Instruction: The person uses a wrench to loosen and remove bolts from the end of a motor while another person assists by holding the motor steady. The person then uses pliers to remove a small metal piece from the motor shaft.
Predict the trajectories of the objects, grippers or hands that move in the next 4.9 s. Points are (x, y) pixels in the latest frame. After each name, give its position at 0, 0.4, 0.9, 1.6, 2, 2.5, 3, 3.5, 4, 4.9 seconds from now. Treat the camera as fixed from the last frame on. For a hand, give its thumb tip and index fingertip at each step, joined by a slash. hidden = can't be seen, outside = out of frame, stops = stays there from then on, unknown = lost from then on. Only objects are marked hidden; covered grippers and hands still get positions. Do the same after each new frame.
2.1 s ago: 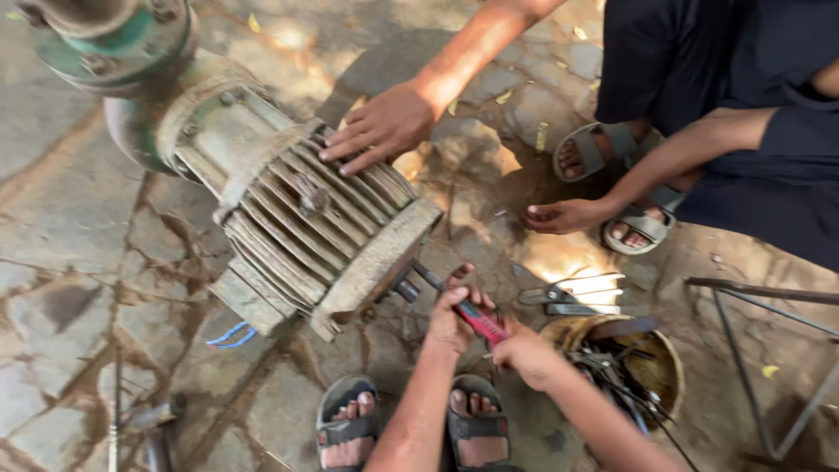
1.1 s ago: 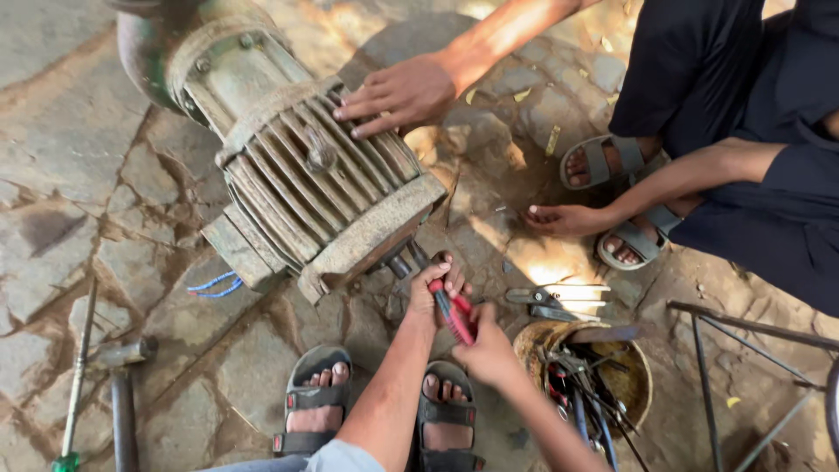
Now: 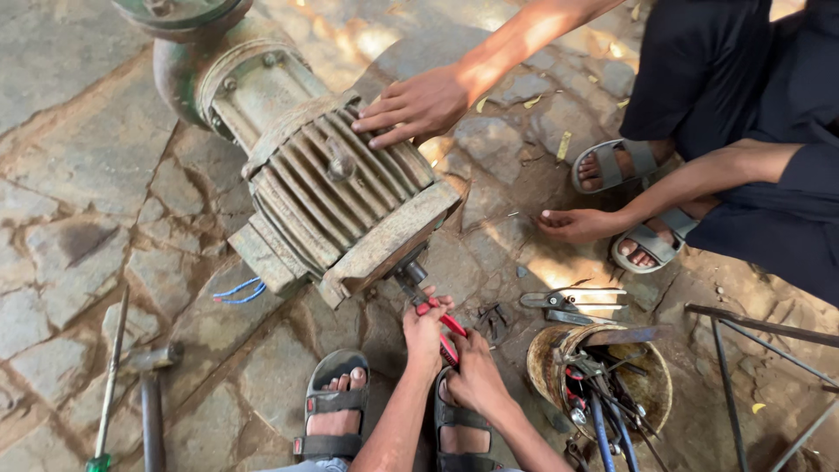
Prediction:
red-handled pliers: (430, 311) (435, 318) (424, 319) (427, 322) (398, 357) (402, 410) stops
left hand: (441, 305)/(432, 288) (447, 298)/(441, 286) (434, 320)/(431, 294) (420, 307)/(421, 291) (410, 357)/(393, 360) (402, 372)/(389, 385) (359, 286)/(368, 306) (381, 171)/(367, 139) (356, 173)/(351, 130) (350, 169)/(329, 123)
right hand: (457, 370)/(452, 335) (453, 366)/(461, 355) (434, 381)/(463, 367) (426, 371)/(439, 348) (403, 295)/(395, 305) (394, 279)/(393, 270) (397, 283)/(391, 278) stops

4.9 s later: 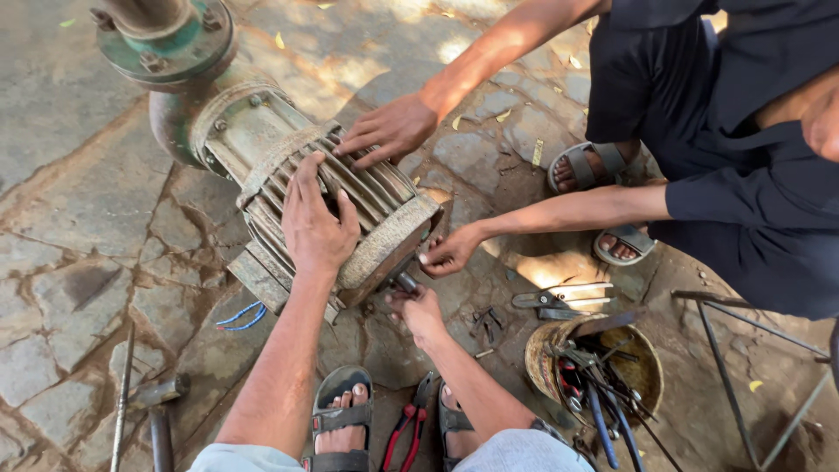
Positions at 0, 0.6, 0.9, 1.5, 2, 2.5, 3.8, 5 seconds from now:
left hand: (339, 192)/(315, 153) (341, 188)/(321, 156) (334, 185)/(319, 156) (327, 184)/(318, 156) stops

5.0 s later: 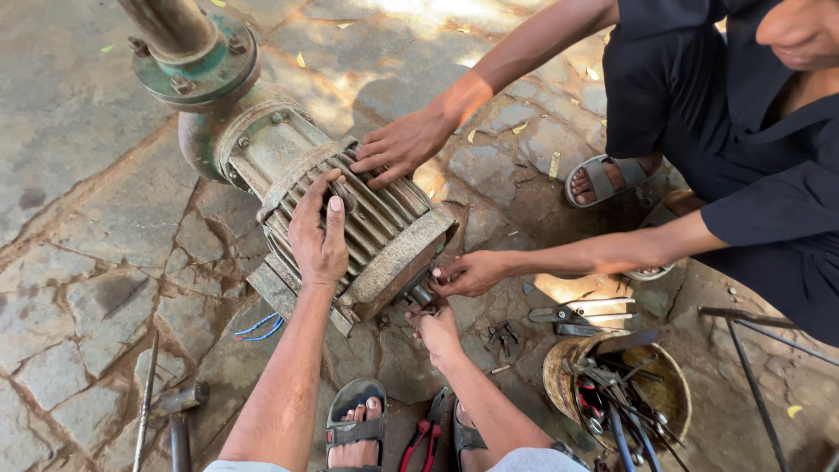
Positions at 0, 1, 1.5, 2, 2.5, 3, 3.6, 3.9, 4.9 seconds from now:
right hand: (410, 312)/(417, 299) (418, 313)/(421, 308) (510, 352)/(516, 353) (507, 349)/(514, 345) (498, 345)/(508, 342) (412, 304)/(416, 305) (405, 296)/(406, 310) (409, 299)/(407, 311) (410, 303)/(411, 302)

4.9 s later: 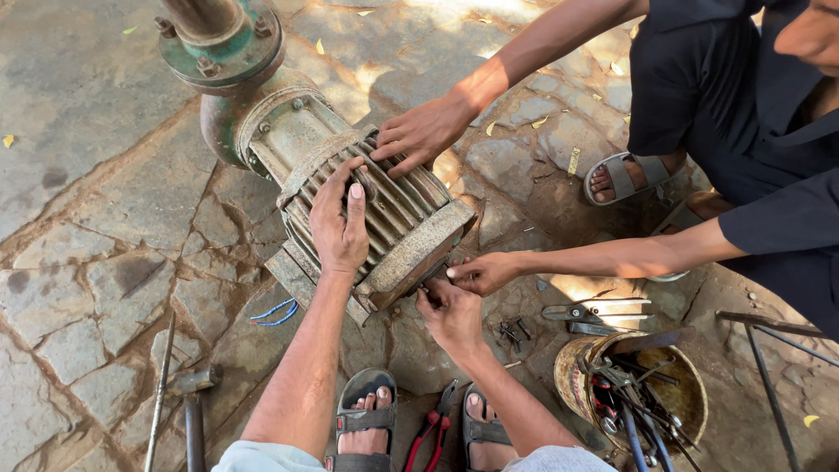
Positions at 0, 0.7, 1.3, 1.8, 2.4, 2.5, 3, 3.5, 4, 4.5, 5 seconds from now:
teal folding hex key set: hidden hidden hidden hidden hidden hidden (613, 389) (695, 460) (759, 418) (493, 340) (458, 369)
silver open-ended wrench: hidden hidden hidden hidden hidden hidden hidden (585, 342) (516, 364) stops
left hand: (356, 185)/(356, 161) (359, 186)/(353, 163) (340, 180)/(353, 161) (334, 181)/(356, 170) (357, 194)/(351, 173) (351, 192)/(353, 177) (350, 189)/(345, 165) (363, 191)/(347, 161) (516, 331)/(535, 310) (431, 323)/(440, 321) (428, 322)/(437, 320)
right hand: (424, 291)/(425, 290) (423, 290)/(425, 295) (406, 281)/(408, 287) (545, 382)/(545, 371) (648, 392)/(642, 379) (645, 399)/(643, 391) (619, 405)/(632, 400) (693, 416)/(696, 421) (724, 407)/(758, 432) (476, 337)/(479, 349) (464, 364)/(467, 354)

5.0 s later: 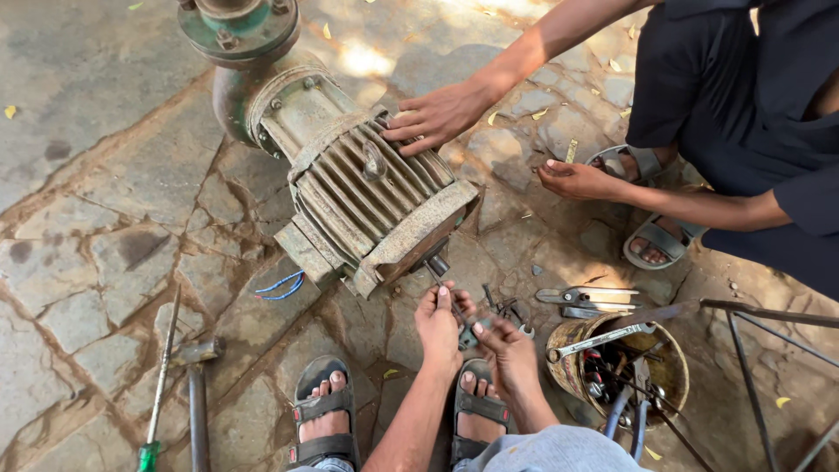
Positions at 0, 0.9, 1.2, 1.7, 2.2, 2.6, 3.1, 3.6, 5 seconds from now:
teal folding hex key set: (469, 333) (478, 330) (483, 327) (479, 326) (477, 331) (486, 330) (481, 330) (490, 326) (484, 330)
left hand: (442, 289)/(450, 288) (457, 286)/(457, 288) (451, 287)/(458, 279) (454, 289)/(457, 284) (460, 291)/(453, 292) (453, 292)/(464, 285) (455, 294)/(457, 293) (451, 294)/(452, 290) (457, 300)/(458, 293)
right hand: (476, 328)/(478, 320) (493, 339)/(486, 312) (511, 315)/(475, 323) (524, 311)/(507, 309) (499, 336)/(507, 307) (512, 320)/(479, 328) (513, 324)/(510, 315) (492, 337)/(499, 313) (499, 327)/(480, 325)

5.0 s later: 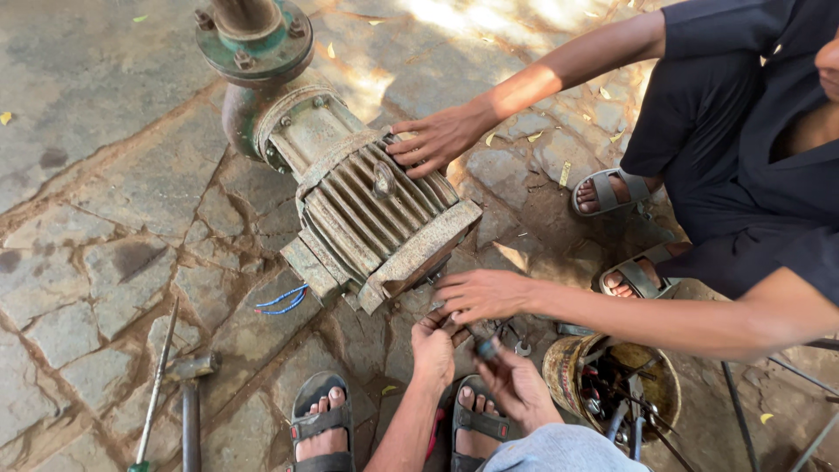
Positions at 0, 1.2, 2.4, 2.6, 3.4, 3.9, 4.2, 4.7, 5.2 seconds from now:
teal folding hex key set: (484, 346) (487, 349) (492, 352) (493, 350) (502, 351) (515, 378) (590, 433) (660, 410) (520, 468)
left hand: (457, 317)/(458, 309) (455, 312)/(463, 305) (456, 314)/(461, 309) (456, 316)/(460, 310) (465, 316)/(467, 310) (442, 300)/(453, 310) (414, 289)/(415, 295) (466, 339)/(458, 340) (477, 335)/(466, 330)
right hand: (499, 343)/(480, 341) (506, 344)/(472, 363) (516, 346)/(488, 353) (495, 357)/(487, 344) (501, 358)/(507, 332) (496, 375)/(499, 365) (578, 425)/(578, 418) (644, 397)/(660, 386) (510, 466)/(517, 446)

